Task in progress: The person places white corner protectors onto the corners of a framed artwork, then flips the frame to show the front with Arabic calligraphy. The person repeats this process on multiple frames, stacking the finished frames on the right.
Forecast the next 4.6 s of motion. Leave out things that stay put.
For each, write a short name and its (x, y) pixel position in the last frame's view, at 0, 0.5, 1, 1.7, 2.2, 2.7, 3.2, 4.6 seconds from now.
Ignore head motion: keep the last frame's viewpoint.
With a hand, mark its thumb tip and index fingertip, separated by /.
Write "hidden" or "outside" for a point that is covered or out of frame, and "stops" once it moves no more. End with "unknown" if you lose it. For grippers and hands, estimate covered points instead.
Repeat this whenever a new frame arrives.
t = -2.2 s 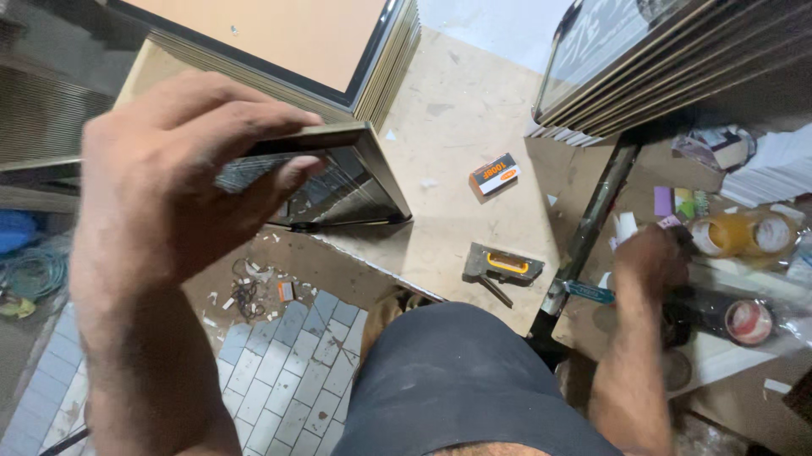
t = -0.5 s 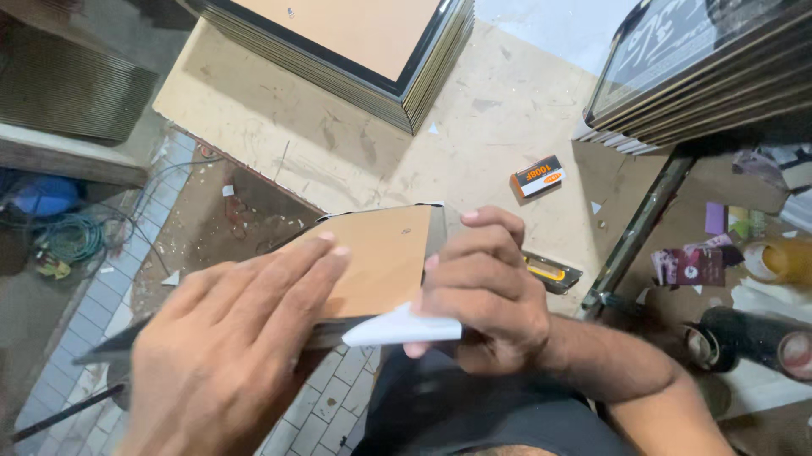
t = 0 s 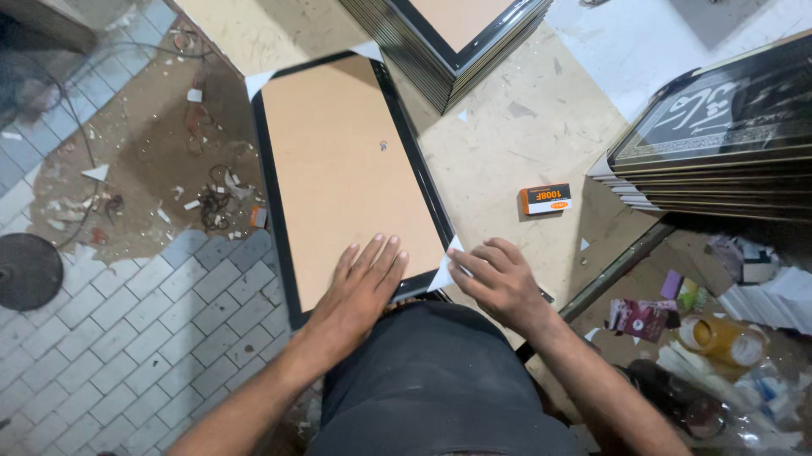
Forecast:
black picture frame with tan backing: (349, 184) (331, 162) (333, 163) (336, 161) (340, 154) (401, 168) (409, 113) (392, 117)
metal staple gun with yellow trim: (525, 294) (525, 294) (492, 279) (480, 270) (532, 280) stops
white paper corner protector: (448, 269) (447, 251) (450, 246) (449, 247) (466, 240) (502, 244) hidden hidden
white paper corner protector: hidden hidden hidden hidden hidden hidden (635, 272) (517, 232)
left hand: (368, 294)/(400, 254) (445, 272)/(452, 231) (450, 266)/(454, 239) (429, 249)/(421, 212) (318, 200)/(297, 179) (395, 167)/(385, 159) (517, 244)/(530, 227) (497, 239)/(515, 217)
right hand: (467, 280)/(455, 268) (456, 263)/(445, 248) (493, 294)/(504, 280) (465, 286)/(492, 272) (461, 259)/(473, 235) (640, 318)/(649, 311) (647, 301)/(641, 296) (507, 234)/(526, 232)

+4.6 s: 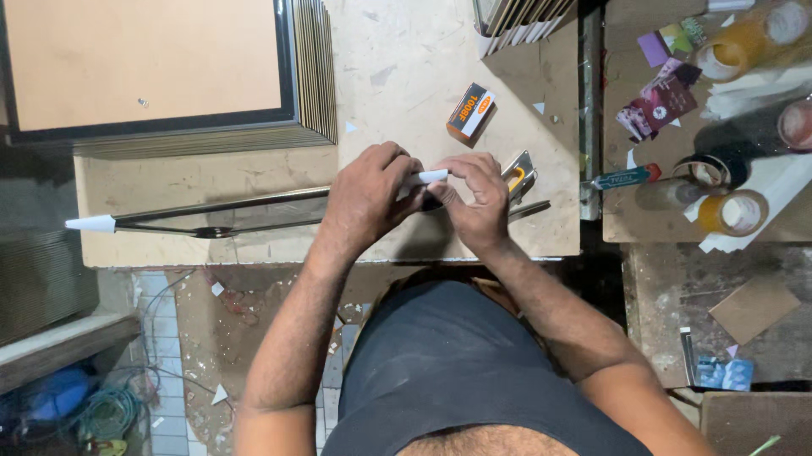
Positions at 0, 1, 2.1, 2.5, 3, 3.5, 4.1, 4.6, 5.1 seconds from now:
black picture frame with tan backing: (247, 213) (312, 238) (302, 241) (302, 247) (311, 242) (368, 199) outside outside outside
metal staple gun with yellow trim: (518, 180) (518, 180) (467, 235) (465, 234) (520, 191) stops
white paper corner protector: hidden (386, 127) (385, 126) (381, 128) (380, 126) (428, 14) hidden hidden hidden
white paper corner protector: (431, 177) (439, 220) (441, 220) (437, 223) (432, 222) (535, 193) outside outside outside
left hand: (424, 198)/(413, 171) (413, 268)/(416, 214) (448, 237)/(449, 209) (448, 235)/(448, 206) (233, 271)/(195, 286) (267, 256)/(285, 259) (395, 226)/(359, 171) (396, 227)/(367, 172) (302, 145)/(288, 113)
right hand: (427, 186)/(439, 168) (456, 234)/(446, 225) (463, 247)/(481, 241) (452, 241)/(476, 240) (448, 226)/(463, 196) (550, 202)/(526, 156) outside outside (445, 119)/(461, 74)

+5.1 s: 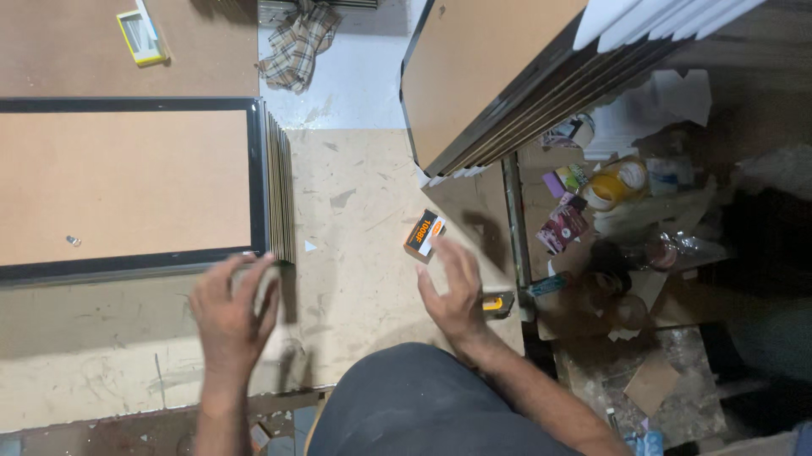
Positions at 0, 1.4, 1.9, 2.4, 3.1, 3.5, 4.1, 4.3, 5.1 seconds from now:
black picture frame with tan backing: (121, 187) hidden outside (240, 454) outside outside outside (285, 430) (245, 393)
white paper corner protector: hidden hidden (476, 251) (404, 304) (321, 439) outside outside (413, 416) (397, 336)
right hand: (424, 270)/(438, 238) (566, 223)/(566, 224) (506, 285)/(505, 275) (437, 347)/(450, 316) (377, 398)/(391, 363) outside/(403, 435) outside (428, 407)/(412, 416) (444, 342)/(431, 321)

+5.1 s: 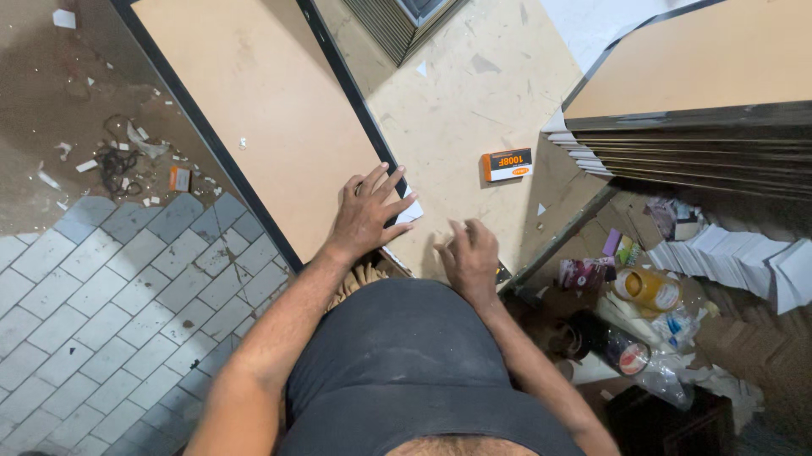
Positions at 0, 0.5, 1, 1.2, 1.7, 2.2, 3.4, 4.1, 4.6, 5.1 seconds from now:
black picture frame with tan backing: (260, 114) (264, 123) (257, 123) (262, 116) (284, 127) (356, 130) (388, 53) (357, 42) (310, 94) (291, 98)
metal staple gun with yellow trim: (500, 272) (438, 232) (428, 231) (449, 229) (495, 234) stops
white paper corner protector: (410, 209) (409, 210) (408, 210) (408, 209) (431, 203) (469, 209) hidden hidden (470, 151) (449, 104)
white paper corner protector: hidden hidden hidden hidden hidden hidden (494, 169) (478, 198) (418, 227) (408, 215)
left hand: (412, 229)/(414, 198) (411, 227)/(413, 199) (409, 226)/(411, 198) (352, 201)/(325, 165) (256, 149)/(238, 136) (370, 153)/(352, 131) (490, 174)/(508, 145) (451, 203)/(483, 179) (280, 145)/(325, 140) (354, 221)/(398, 193)
right hand: (438, 250)/(450, 225) (438, 246)/(455, 245) (418, 235)/(438, 237) (428, 246)/(456, 232) (446, 215)/(469, 194) (574, 274)/(584, 274) (470, 189)/(489, 187) (460, 198)/(482, 195) (423, 238)/(433, 225) (410, 231)/(409, 215)

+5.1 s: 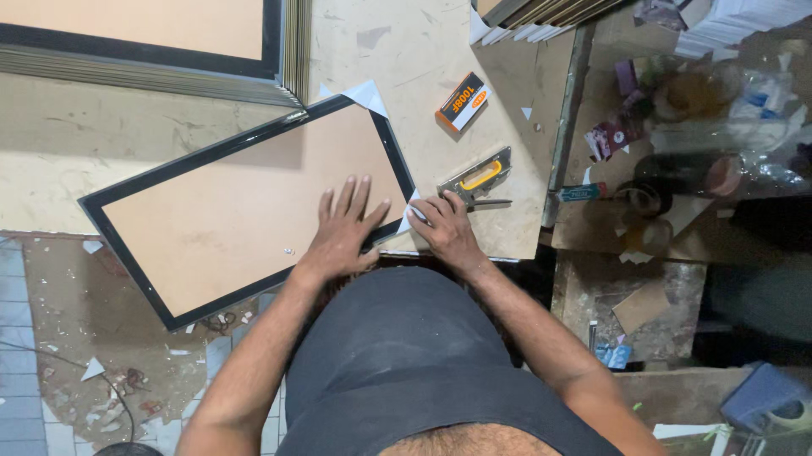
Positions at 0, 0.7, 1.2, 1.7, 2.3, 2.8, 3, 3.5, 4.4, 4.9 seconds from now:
black picture frame with tan backing: (247, 209) (240, 210) (233, 212) (254, 211) (181, 365) (300, 320) (333, 331) (457, 319) (321, 332) (364, 324)
metal staple gun with yellow trim: (478, 177) (449, 226) (436, 234) (489, 199) stops
white paper corner protector: (368, 96) (368, 97) (367, 96) (362, 95) (242, 164) hidden hidden hidden hidden hidden
white paper corner protector: (410, 214) (417, 213) (415, 215) (412, 213) (419, 204) (430, 191) (464, 203) hidden hidden hidden
left hand: (373, 251)/(388, 203) (416, 232)/(420, 203) (415, 232)/(420, 204) (152, 246)/(100, 241) outside (258, 370)/(238, 361) (321, 371)/(307, 360) (439, 342)/(440, 320) (475, 308)/(422, 192) (455, 273)/(450, 221)
right hand: (423, 225)/(411, 214) (453, 242)/(463, 230) (429, 241)/(448, 238) (408, 236)/(416, 202) (374, 240)/(365, 236) (548, 142)/(582, 122) (607, 140)/(624, 119) (627, 127)/(625, 118) (486, 182)/(517, 138) (454, 184)/(485, 160)

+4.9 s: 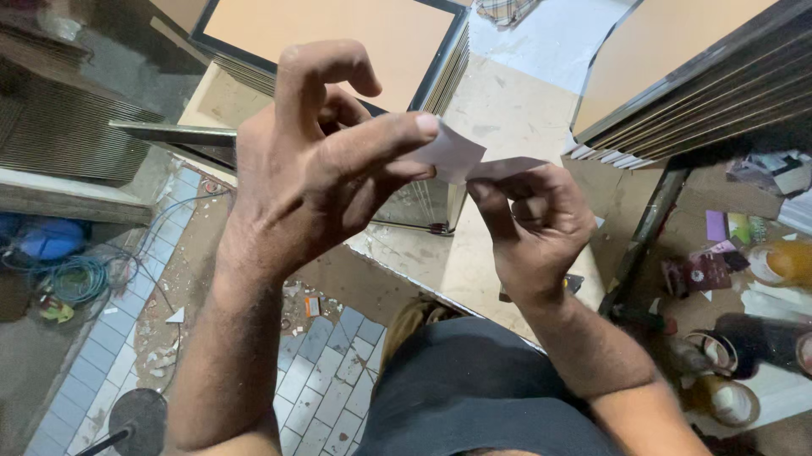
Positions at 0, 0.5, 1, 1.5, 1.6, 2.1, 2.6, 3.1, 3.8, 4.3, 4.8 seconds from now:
black picture frame with tan backing: (387, 200) (343, 196) (260, 218) (290, 312) (288, 310) (338, 237) (332, 235) (338, 226) (335, 228) (337, 234) (365, 205)
metal staple gun with yellow trim: (571, 284) (571, 284) (571, 284) (571, 284) (571, 284) (571, 284) (571, 284) (511, 286) (488, 285) (533, 264) (533, 264)
white paper corner protector: hidden hidden hidden hidden (210, 259) (234, 197) (243, 197) (248, 202) (247, 197) (236, 183) hidden
white paper corner protector: hidden hidden hidden hidden (294, 219) (302, 135) (310, 131) hidden hidden (319, 129) hidden
white paper corner protector: (454, 155) (447, 181) (458, 239) (436, 337) (428, 333) (441, 277) (453, 270) (457, 269) (458, 270) (456, 256) (480, 243)
left hand: (437, 173)/(432, 121) (429, 195)/(422, 158) (420, 282)/(409, 233) (266, 375)/(273, 339) (281, 394)/(289, 346) (408, 321)/(422, 293) (456, 286)/(454, 261) (459, 284)/(456, 266) (459, 286)/(453, 262) (326, 271)/(281, 257) (374, 207)/(362, 195)
right hand: (479, 189)/(501, 177) (472, 198)/(526, 188) (465, 235)/(471, 232) (438, 339)/(437, 319) (436, 328)/(428, 319) (457, 284)/(442, 274) (477, 287)/(465, 269) (509, 298)/(525, 291) (474, 291)/(496, 287) (455, 290)/(443, 270) (626, 250)/(659, 244)

